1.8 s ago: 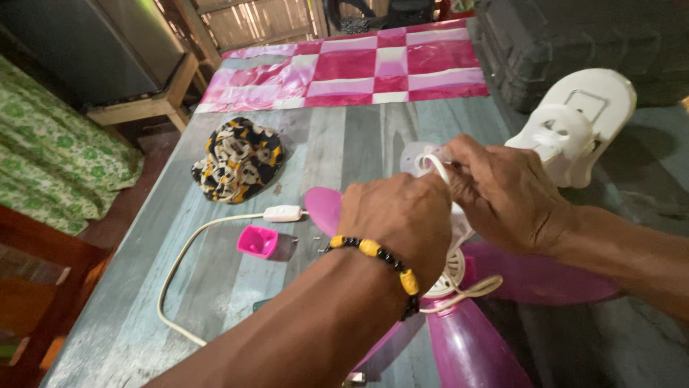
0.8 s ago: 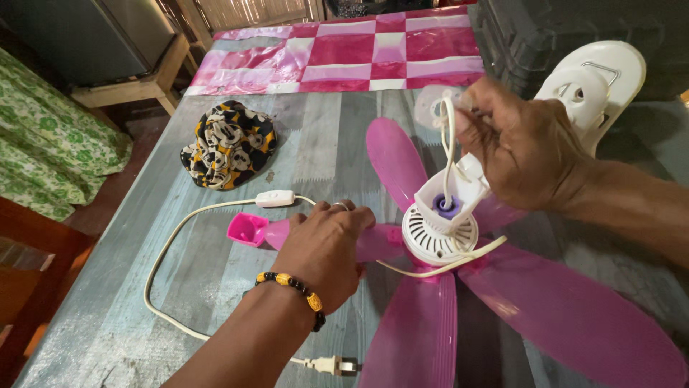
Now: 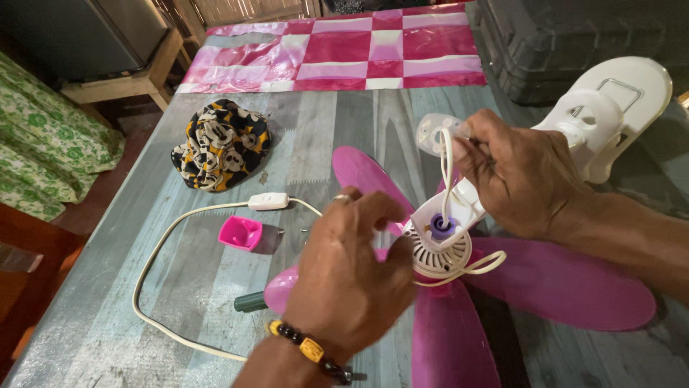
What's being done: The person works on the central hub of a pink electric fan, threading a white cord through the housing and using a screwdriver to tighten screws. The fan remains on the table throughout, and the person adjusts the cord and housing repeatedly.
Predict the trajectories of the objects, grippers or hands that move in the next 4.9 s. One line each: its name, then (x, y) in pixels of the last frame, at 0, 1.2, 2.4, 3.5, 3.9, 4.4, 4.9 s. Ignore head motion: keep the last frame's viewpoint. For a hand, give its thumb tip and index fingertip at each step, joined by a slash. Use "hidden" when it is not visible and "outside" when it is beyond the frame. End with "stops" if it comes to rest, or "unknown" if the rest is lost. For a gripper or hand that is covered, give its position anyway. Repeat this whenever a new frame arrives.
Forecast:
pink electric fan with white housing: (439, 246) (436, 242) (442, 243) (438, 243) (441, 243) (436, 234) (431, 230)
translucent plastic cover plate: (441, 135) (436, 163) hidden (459, 204) (452, 200) (449, 200) (440, 203)
white power cord: (447, 156) (458, 162) (490, 158) (501, 170) (509, 172) (514, 175) (488, 173)
left hand: (406, 247)/(401, 224) (437, 158)/(421, 182) (453, 243)/(439, 237) (459, 220)/(427, 197) (465, 215)/(430, 201) (465, 211)/(433, 199) (454, 219)/(427, 195)
right hand: (454, 147)/(465, 144) (469, 186)/(451, 163) (484, 174)/(480, 160) (491, 193)/(525, 169) (489, 192)/(520, 163) (486, 195)/(518, 169) (484, 222)/(441, 175)

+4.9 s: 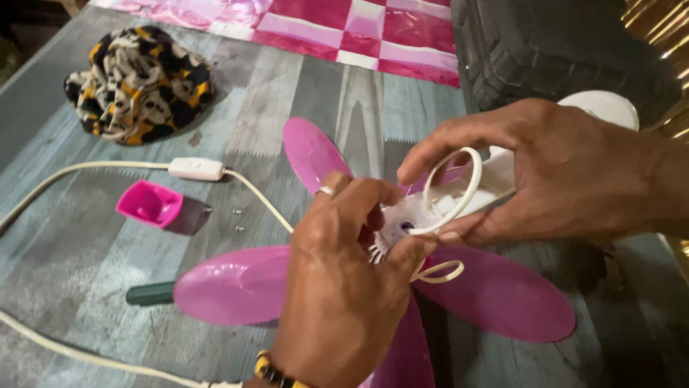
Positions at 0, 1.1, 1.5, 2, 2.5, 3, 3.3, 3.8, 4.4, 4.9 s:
pink electric fan with white housing: (393, 246) (375, 258) (365, 261) (376, 258) (378, 253) (377, 256) (379, 252) (377, 255) (381, 249) (383, 250)
translucent plastic cover plate: (409, 216) (400, 215) (392, 221) (399, 224) (398, 219) (406, 213) (410, 199) (410, 208) stops
white power cord: (469, 192) (464, 184) (455, 188) (440, 206) (435, 200) (454, 200) (458, 182) (455, 188) (461, 183) (462, 183)
left hand: (425, 240)/(398, 205) (417, 254)/(383, 210) (413, 255)/(381, 210) (412, 254)/(371, 209) (413, 251)/(377, 207) (401, 243)/(382, 209) (377, 238)/(382, 203) (404, 243)/(392, 217) (408, 244)/(385, 203) (411, 238)/(383, 195)
right hand: (453, 247)/(413, 183) (455, 224)/(407, 178) (443, 227)/(403, 178) (452, 189)/(455, 187) (437, 202)/(450, 190) (444, 229)/(403, 177) (449, 212)/(439, 171) (451, 217)/(418, 173) (461, 214)/(422, 173) (458, 214)/(423, 178)

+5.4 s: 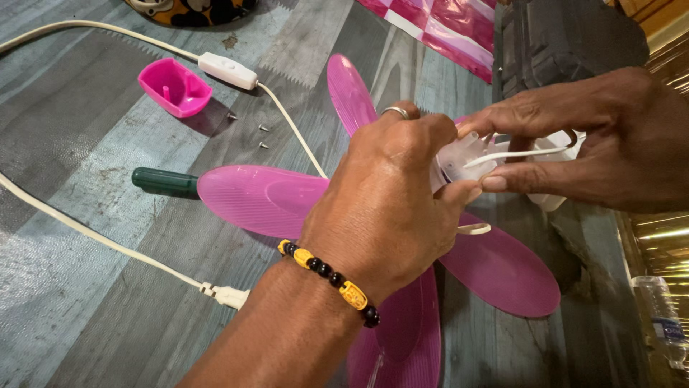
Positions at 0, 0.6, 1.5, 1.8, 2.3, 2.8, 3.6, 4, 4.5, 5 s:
translucent plastic cover plate: (465, 160) (463, 166) (485, 164) (486, 166) (487, 167) (484, 164) (478, 164) (465, 164) stops
white power cord: (522, 154) (517, 167) (527, 153) (527, 162) (524, 165) (525, 161) (522, 168) (518, 168) stops
left hand: (474, 193)/(457, 154) (465, 195)/(455, 144) (456, 191)/(450, 149) (452, 195)/(450, 148) (468, 209)/(466, 141) (463, 190)/(460, 134) (457, 198)/(444, 171) (462, 181)/(445, 160) (466, 184)/(451, 168) (448, 181)/(433, 167)
right hand: (508, 181)/(479, 147) (493, 194)/(464, 138) (504, 182)/(481, 131) (488, 197)/(482, 144) (495, 197)/(476, 143) (504, 186)/(477, 141) (499, 187)/(477, 144) (496, 187)/(477, 143) (493, 182)/(473, 138) (493, 182)/(467, 139)

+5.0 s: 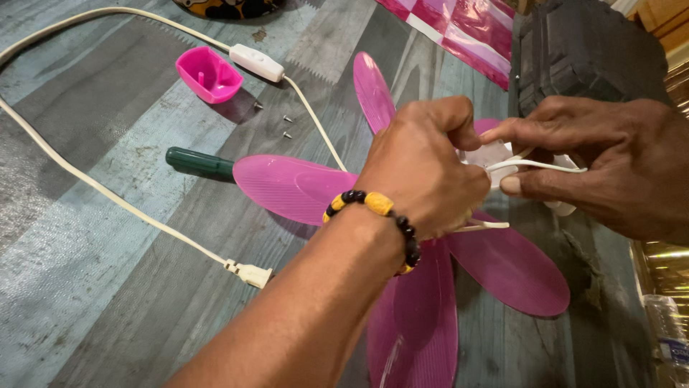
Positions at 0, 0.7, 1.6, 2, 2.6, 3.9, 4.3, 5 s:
translucent plastic cover plate: (492, 162) (492, 165) (496, 165) (494, 166) (493, 160) (491, 156) (493, 154) (504, 148)
white power cord: (538, 165) (543, 170) (543, 167) (542, 170) (540, 162) (532, 157) (536, 152) (538, 145)
left hand: (474, 175)/(460, 161) (467, 217)/(453, 134) (451, 226)/(454, 188) (443, 235)/(457, 185) (483, 210)/(464, 156) (479, 151)/(475, 144) (484, 153)/(475, 136) (476, 133)/(483, 144)
right hand: (515, 182)/(492, 139) (517, 187)/(496, 145) (523, 181)/(500, 148) (518, 182)/(494, 148) (520, 174)/(498, 138) (512, 170)/(493, 138) (517, 164)/(501, 133) (535, 147)/(513, 118)

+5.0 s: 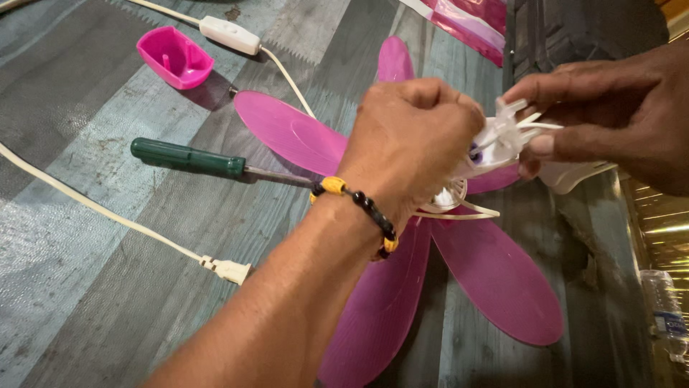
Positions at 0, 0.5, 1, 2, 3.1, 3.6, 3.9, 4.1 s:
translucent plastic cover plate: (502, 131) (520, 135) (521, 172) (523, 174) (522, 166) (525, 165) (520, 143) (518, 154)
white power cord: (538, 126) (549, 123) (523, 131) (518, 132) (515, 126) (519, 127) (495, 154) hidden
left hand: (471, 116)/(478, 128) (482, 153)/(488, 124) (484, 159)/(488, 130) (480, 191)/(478, 154) (483, 197)/(481, 141) (504, 195)/(498, 116) (541, 187)/(534, 102) (529, 194)/(508, 133)
right hand: (534, 129)/(511, 97) (546, 129)/(540, 129) (528, 170)/(540, 164) (529, 170)/(537, 167) (528, 158)/(536, 158) (534, 160)/(537, 157) (519, 132)/(525, 133) (526, 136)/(526, 141)

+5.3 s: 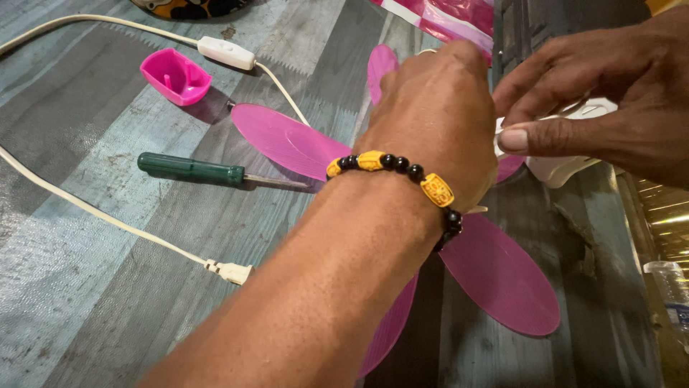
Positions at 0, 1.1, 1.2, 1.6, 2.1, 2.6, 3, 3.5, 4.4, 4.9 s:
left hand: (467, 140)/(469, 91) (479, 166)/(453, 139) (474, 163)/(449, 129) (475, 161)/(455, 124) (464, 152)/(449, 108) (472, 150)/(453, 124) (457, 161)/(453, 123) (479, 151)/(454, 102) (476, 156)/(455, 118) (475, 157)/(454, 118)
right hand: (511, 141)/(514, 142) (496, 144)/(475, 108) (495, 143)/(477, 105) (493, 139)/(473, 103) (487, 143)/(470, 108) (492, 133)/(473, 104) (495, 143)/(475, 104) (501, 149)/(477, 115) (498, 146)/(480, 101) (494, 144)/(476, 110)

